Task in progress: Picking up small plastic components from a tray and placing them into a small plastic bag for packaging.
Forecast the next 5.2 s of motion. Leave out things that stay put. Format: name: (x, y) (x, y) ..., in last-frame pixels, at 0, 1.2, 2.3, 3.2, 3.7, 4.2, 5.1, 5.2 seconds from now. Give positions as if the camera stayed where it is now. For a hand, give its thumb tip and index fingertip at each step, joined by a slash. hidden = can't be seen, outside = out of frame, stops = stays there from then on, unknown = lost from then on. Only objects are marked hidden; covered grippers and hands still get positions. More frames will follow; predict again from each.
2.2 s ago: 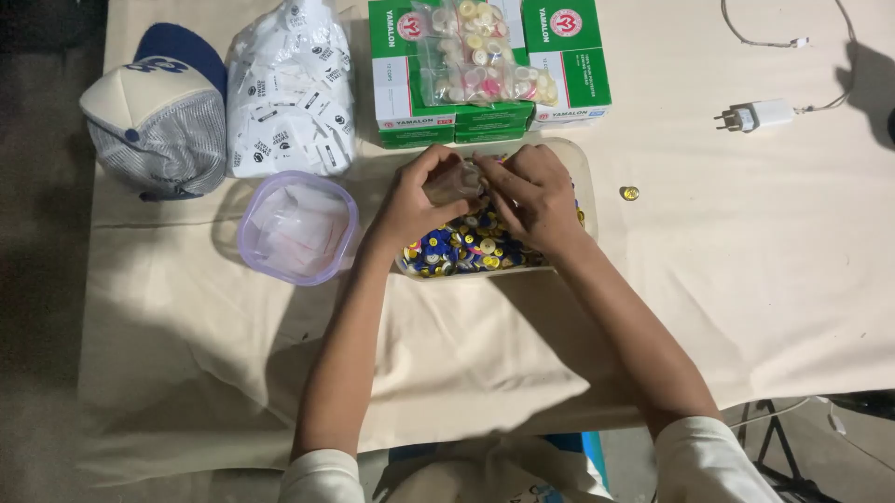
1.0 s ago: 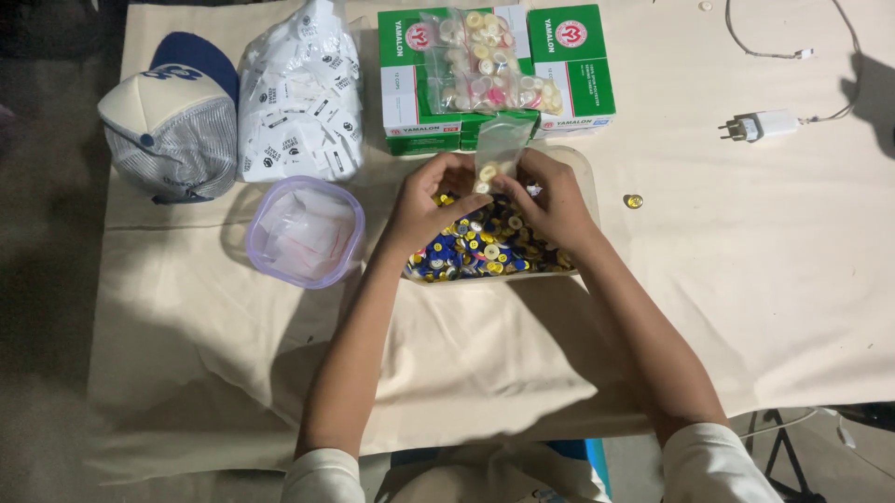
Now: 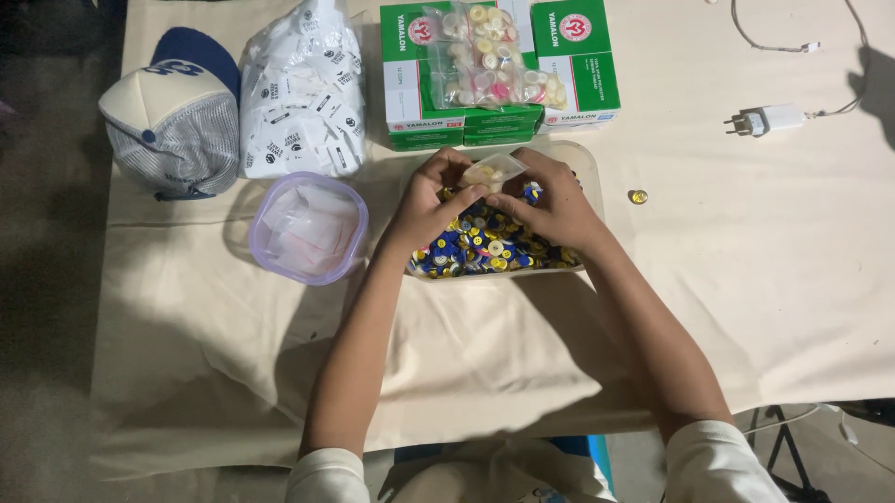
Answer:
small clear zip bag of cream buttons: (491, 173) (480, 162) (430, 131) (435, 133) (437, 134) (443, 137) (455, 146) (453, 145)
left hand: (484, 187)/(475, 175) (478, 183)/(476, 171) (437, 148)/(430, 137) (448, 156)/(439, 137) (446, 154)/(440, 139) (455, 160)/(447, 148) (460, 166)/(451, 157) (460, 165)/(451, 159)
right hand: (483, 194)/(497, 183) (491, 187)/(507, 182) (464, 261)/(447, 217) (550, 259)/(508, 194) (490, 197)/(476, 165) (517, 192)/(497, 177) (525, 206)/(516, 193) (509, 210)/(509, 197)

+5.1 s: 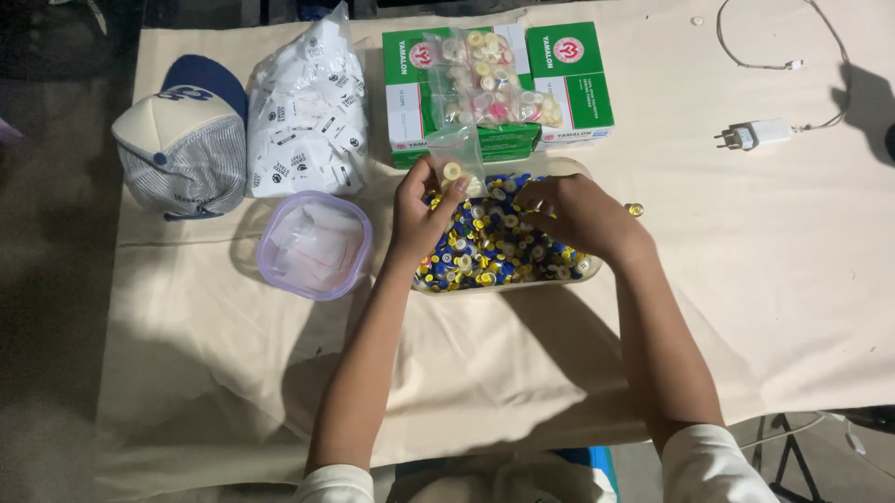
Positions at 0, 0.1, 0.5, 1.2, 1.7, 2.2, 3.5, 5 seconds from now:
small clear zip bag of cream buttons: (457, 162) (456, 161) (456, 161) (523, 166) (544, 178) (543, 188) (449, 128) (498, 148)
small cream button: hidden hidden hidden (579, 184) (617, 149) (574, 162) hidden hidden
left hand: (463, 180)/(454, 172) (462, 179)/(454, 174) (461, 180)/(452, 174) (520, 198)/(529, 137) (533, 201)/(531, 151) (532, 182)/(558, 188) (409, 123)/(439, 118) (469, 149)/(493, 123)
right hand: (527, 218)/(517, 206) (510, 222)/(510, 210) (528, 207)/(518, 198) (585, 177)/(596, 177) (617, 142)/(639, 148) (578, 154)/(591, 162) (493, 209)/(481, 191) (510, 146)/(537, 157)

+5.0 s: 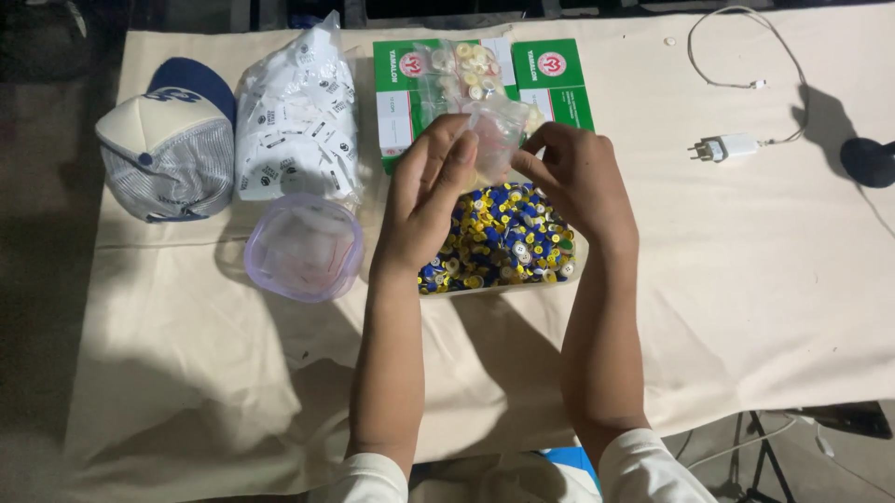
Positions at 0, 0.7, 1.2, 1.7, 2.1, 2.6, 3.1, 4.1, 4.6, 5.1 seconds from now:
small clear zip bag of cream buttons: (491, 142) (509, 152) (502, 148) (531, 179) (526, 170) (510, 155) (531, 138) (539, 128) (534, 136) (524, 140)
small cream button: hidden hidden (565, 124) (551, 144) (556, 142) hidden hidden hidden hidden hidden
left hand: (463, 142)/(486, 120) (490, 157)/(501, 130) (484, 148)/(495, 127) (519, 178)/(528, 150) (509, 173)/(508, 135) (487, 148)/(507, 128) (510, 166)/(527, 138) (516, 164)/(518, 155) (515, 167)/(511, 164) (519, 167)/(503, 166)
right hand: (501, 147)/(526, 158) (534, 183)/(525, 177) (570, 124)/(564, 117) (572, 153)/(564, 148) (571, 140)/(573, 143) (553, 141)/(565, 117) (516, 179)/(527, 183) (531, 171)/(534, 155) (513, 180)/(514, 146) (515, 182)/(515, 145)

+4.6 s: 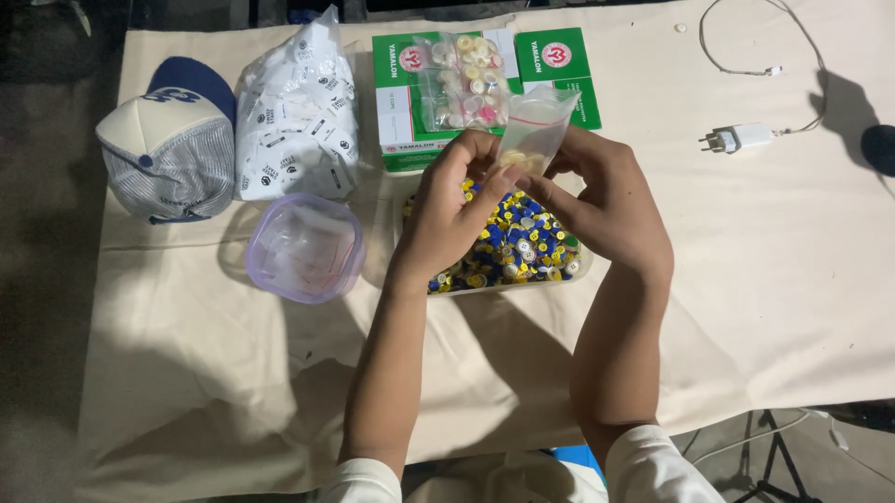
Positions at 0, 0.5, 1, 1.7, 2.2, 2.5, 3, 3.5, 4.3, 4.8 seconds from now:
small clear zip bag of cream buttons: (533, 137) (523, 141) (521, 138) (518, 141) (535, 119) (524, 113) (520, 113) (539, 125) (532, 133) (526, 143)
left hand: (514, 170)/(510, 166) (518, 170)/(502, 168) (511, 161)/(503, 158) (510, 164)/(501, 165) (516, 169)/(514, 140) (508, 166)/(499, 158) (507, 164)/(504, 133) (513, 176)/(513, 139) (510, 168)/(505, 151) (508, 165)/(511, 147)
right hand: (512, 183)/(512, 148) (514, 184)/(513, 147) (524, 162)/(532, 159) (523, 179)/(529, 154) (513, 172)/(522, 148) (511, 186)/(518, 155) (514, 169)/(517, 157) (518, 180)/(524, 163) (520, 165)/(515, 147) (511, 168)/(510, 143)

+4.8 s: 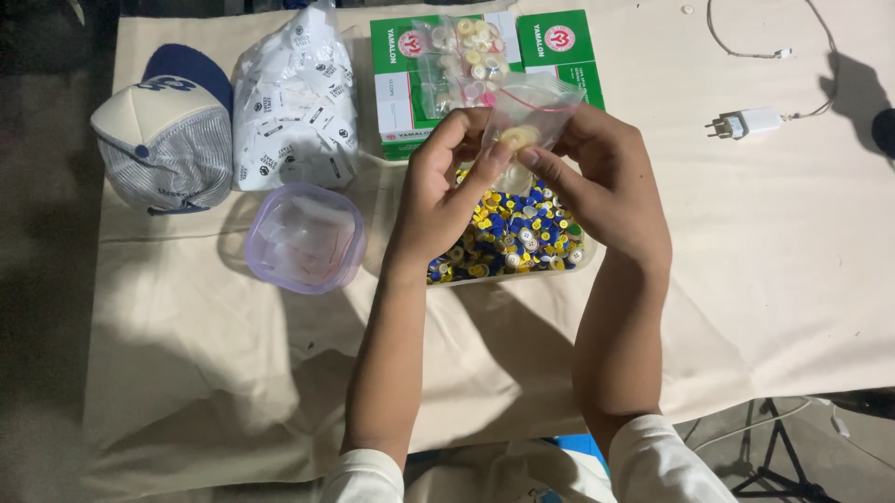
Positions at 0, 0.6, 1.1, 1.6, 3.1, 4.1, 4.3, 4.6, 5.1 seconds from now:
small clear zip bag of cream buttons: (527, 126) (499, 132) (528, 101) (483, 106) (454, 89) (418, 85) (413, 85) stops
left hand: (509, 149)/(512, 131) (502, 148)/(489, 140) (500, 135)/(477, 90) (483, 131)/(483, 117) (443, 124)/(433, 73) (436, 119)/(426, 75) (428, 119)/(418, 71) (424, 119)/(416, 69) (422, 115)/(426, 84)
right hand: (513, 152)/(511, 127) (504, 170)/(507, 140) (524, 129)/(541, 131) (524, 135)/(526, 121) (483, 198)/(499, 173) (474, 216)/(460, 191) (488, 216)/(470, 195) (520, 268)/(499, 189) (501, 199)/(491, 184)

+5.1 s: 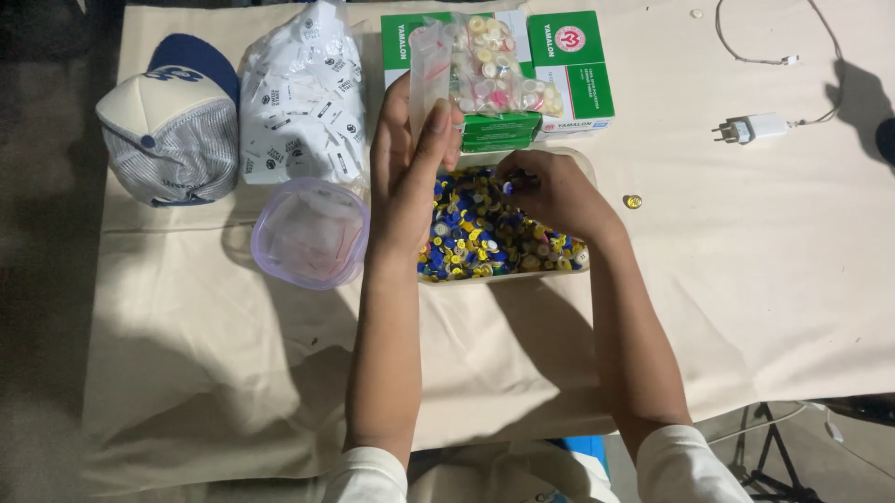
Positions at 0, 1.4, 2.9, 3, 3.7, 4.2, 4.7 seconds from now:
small clear zip bag of cream buttons: (431, 81) (434, 85) (469, 111) (468, 111) (482, 130) (523, 167) (457, 128)
small pale button: hidden hidden (525, 160) (524, 160) (554, 145) (548, 144) hidden
left hand: (442, 111)/(445, 79) (443, 109)/(459, 109) (468, 123)/(494, 107) (467, 120)/(494, 102) (502, 143)/(489, 118) (548, 198)/(531, 154) (460, 125)/(471, 85)
right hand: (509, 198)/(501, 182) (521, 150)/(498, 149) (527, 160)/(523, 156) (525, 160)/(523, 158) (548, 148)/(549, 118) (545, 144)/(552, 124) (538, 205)/(522, 206)

